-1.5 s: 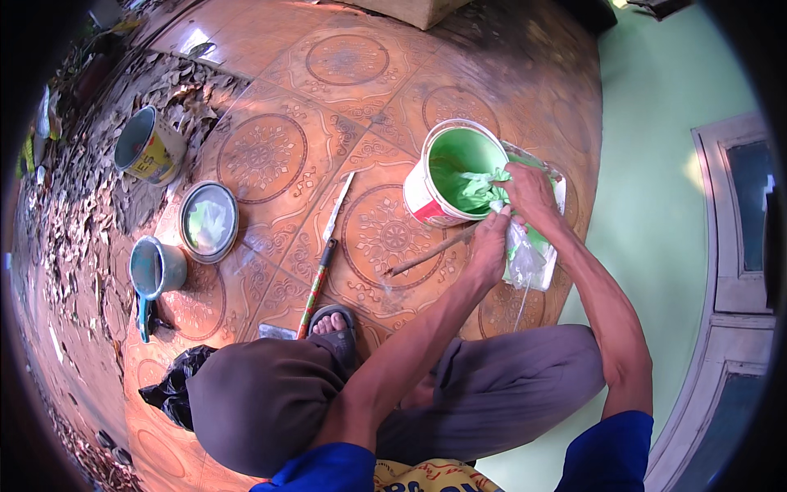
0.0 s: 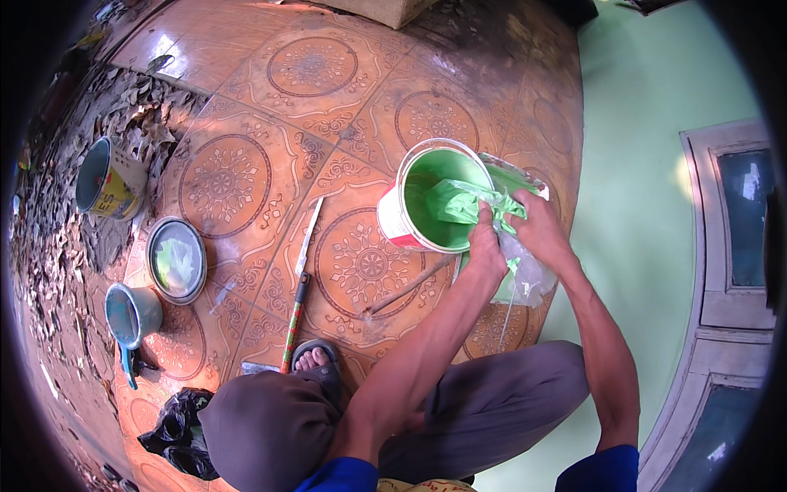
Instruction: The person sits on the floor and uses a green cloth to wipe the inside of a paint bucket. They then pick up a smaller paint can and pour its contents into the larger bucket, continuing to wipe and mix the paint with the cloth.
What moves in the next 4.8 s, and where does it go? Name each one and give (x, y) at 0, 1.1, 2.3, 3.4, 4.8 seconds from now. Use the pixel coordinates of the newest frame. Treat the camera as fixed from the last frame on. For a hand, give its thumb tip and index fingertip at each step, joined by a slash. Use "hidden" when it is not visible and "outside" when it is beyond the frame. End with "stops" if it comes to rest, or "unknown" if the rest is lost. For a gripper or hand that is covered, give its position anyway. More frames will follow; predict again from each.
green paint-coated plastic bag: (498, 209) (498, 215) (504, 225) stops
left hand: (481, 201)/(499, 201) (475, 188)/(502, 191) (478, 195)/(486, 204) (463, 187)/(471, 197) (452, 183)/(461, 192)
right hand: (511, 216)/(515, 199) (517, 226)/(518, 209) (505, 241)/(518, 239) (514, 241)/(524, 246) (523, 244)/(529, 247)

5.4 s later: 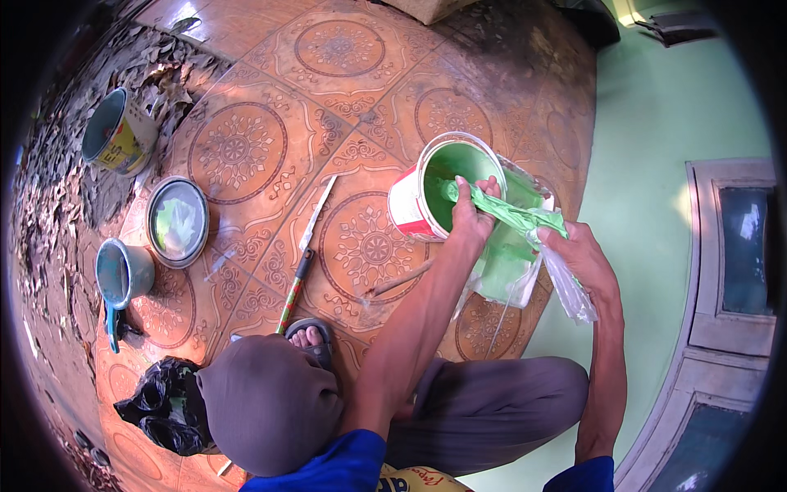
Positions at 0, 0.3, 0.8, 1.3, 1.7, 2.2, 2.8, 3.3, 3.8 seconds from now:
left hand: (454, 178)/(479, 182) (456, 181)/(468, 183) (459, 185)/(463, 187) (456, 181)/(472, 180) (449, 182)/(461, 180) (450, 183)/(454, 185) (449, 183)/(458, 185) (445, 189)/(462, 180) (447, 192)/(459, 188)
right hand: (542, 232)/(537, 238) (535, 233)/(534, 239) (534, 228)/(531, 232) (551, 221)/(543, 228) (544, 227)/(537, 231) (544, 225)/(538, 230) (544, 231)/(539, 236) (553, 220)/(547, 228) (553, 208)/(546, 219)

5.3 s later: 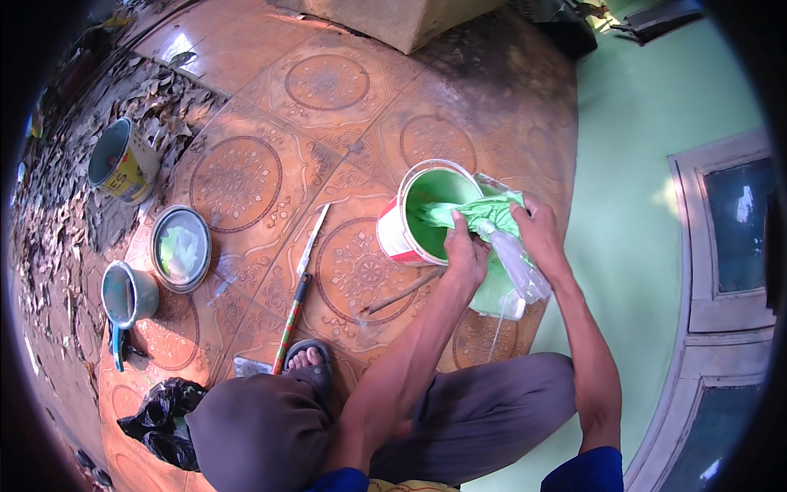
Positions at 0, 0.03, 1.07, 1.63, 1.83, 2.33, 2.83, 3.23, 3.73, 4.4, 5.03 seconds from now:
green paint-coated plastic bag: (491, 218) (492, 220) (491, 219) (498, 218) (496, 228) (503, 217) (507, 222) (499, 228) (498, 234) stops
left hand: (458, 210)/(471, 208) (459, 208)/(474, 207) (483, 216)/(484, 216) (485, 236)/(482, 228) (487, 234)/(481, 223) (503, 249)/(499, 236) (482, 206)/(461, 181) (510, 193)/(503, 188) (501, 199)/(497, 193) (493, 199)/(488, 189) (492, 196)/(484, 190)
right hand: (511, 207)/(520, 218) (511, 209)/(519, 218) (518, 198)/(525, 213) (528, 185)/(522, 186) (515, 208)/(516, 202) (537, 200)/(532, 185) (523, 217)/(514, 206) (515, 225)/(508, 216) (515, 202)/(514, 197) (523, 205)/(525, 205) (517, 197)/(526, 206)

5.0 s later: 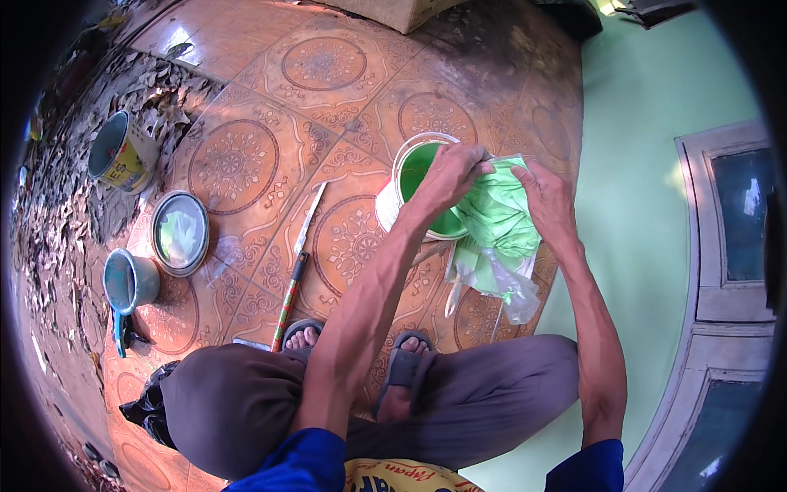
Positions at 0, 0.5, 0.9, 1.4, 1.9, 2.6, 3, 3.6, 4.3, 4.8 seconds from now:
green paint-coated plastic bag: (499, 213) (504, 209) (496, 209) (499, 201) (497, 158) hidden outside hidden (102, 27) (131, 76)
white and red paint bucket with green interior: (421, 184) (421, 184) (421, 184) (437, 184) (433, 131) outside outside outside (132, 67) (152, 102)
left hand: (490, 169)/(482, 163) (478, 177)/(482, 153) (407, 173)/(393, 163) (419, 185)/(411, 194) (402, 193)/(393, 193) (223, 95)/(221, 116) (196, 54)/(190, 74) (206, 23)/(204, 49) (187, 52)/(198, 72) (200, 80)/(203, 97)
right hand: (515, 168)/(525, 178) (519, 169)/(517, 170) (521, 168)/(516, 168) (523, 163)/(521, 168) (524, 136)/(535, 155) unknown

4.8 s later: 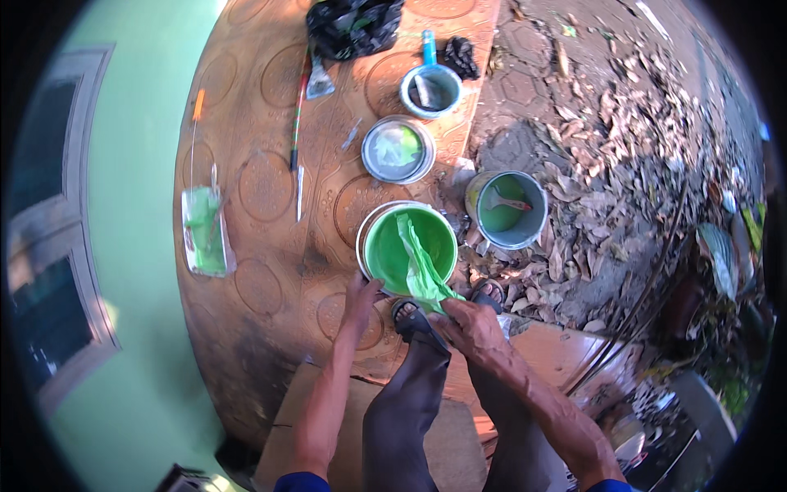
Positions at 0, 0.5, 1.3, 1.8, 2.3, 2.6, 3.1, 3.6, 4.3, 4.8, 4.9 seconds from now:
green paint-coated plastic bag: (423, 271) (388, 263) (396, 271) (397, 277) (397, 281) (400, 280) (407, 285) (414, 290) (409, 292) (416, 294) (416, 295)
white and red paint bucket with green interior: (408, 250) (393, 234) (383, 232) stops
left hand: (380, 276)/(381, 263) (366, 259)/(363, 251) (388, 235)/(382, 249) (384, 254)/(379, 251) (390, 277)/(385, 275) (394, 284)/(389, 276) (396, 290)/(392, 283) (397, 295)/(397, 293) (397, 293)/(393, 289) (408, 306)/(405, 302) (406, 309)/(404, 305)
right hand: (437, 322)/(443, 312) (405, 278)/(413, 276) (414, 319)/(412, 311) (419, 334)/(408, 321) (411, 263)/(405, 248) (407, 272)/(402, 265) (421, 286)/(424, 282) (425, 296)/(426, 293) (418, 293)/(419, 286) (427, 292)/(428, 289) (430, 292)/(432, 289)

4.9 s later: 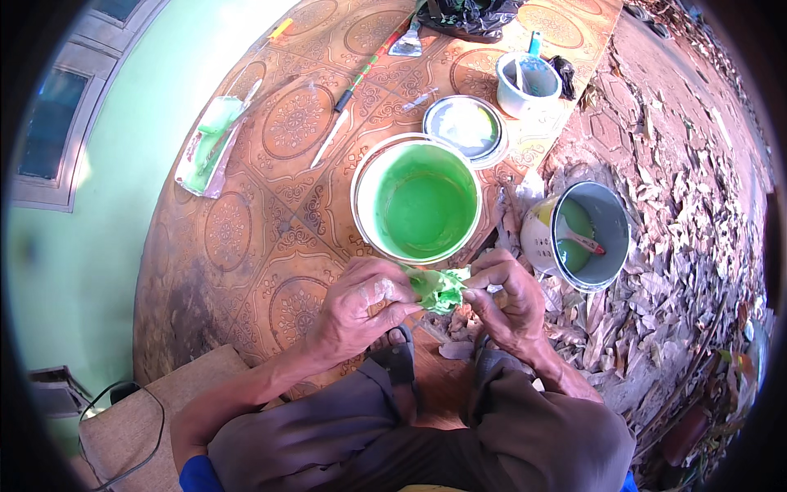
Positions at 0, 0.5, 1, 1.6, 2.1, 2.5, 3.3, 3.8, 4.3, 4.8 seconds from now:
green paint-coated plastic bag: (439, 290) (446, 299) (453, 305) (483, 317) (497, 340) (495, 334) (491, 338) (483, 334) (489, 336) (494, 335)
left hand: (409, 312)/(410, 300) (417, 311)/(418, 300) (425, 323)/(426, 309) (452, 338)/(459, 319) (474, 339)/(487, 319) (462, 332)/(473, 325) (458, 376)/(473, 366) (453, 378)/(467, 368) (456, 379)/(472, 367) (465, 356)/(480, 346)
right hand: (463, 295)/(472, 286) (471, 304)/(481, 295) (476, 304)/(482, 299) (498, 328)/(508, 317) (506, 337)/(510, 328) (516, 332)/(525, 326) (527, 349)/(525, 360) (525, 358)/(520, 353) (525, 359)/(524, 361) (525, 344)/(528, 342)

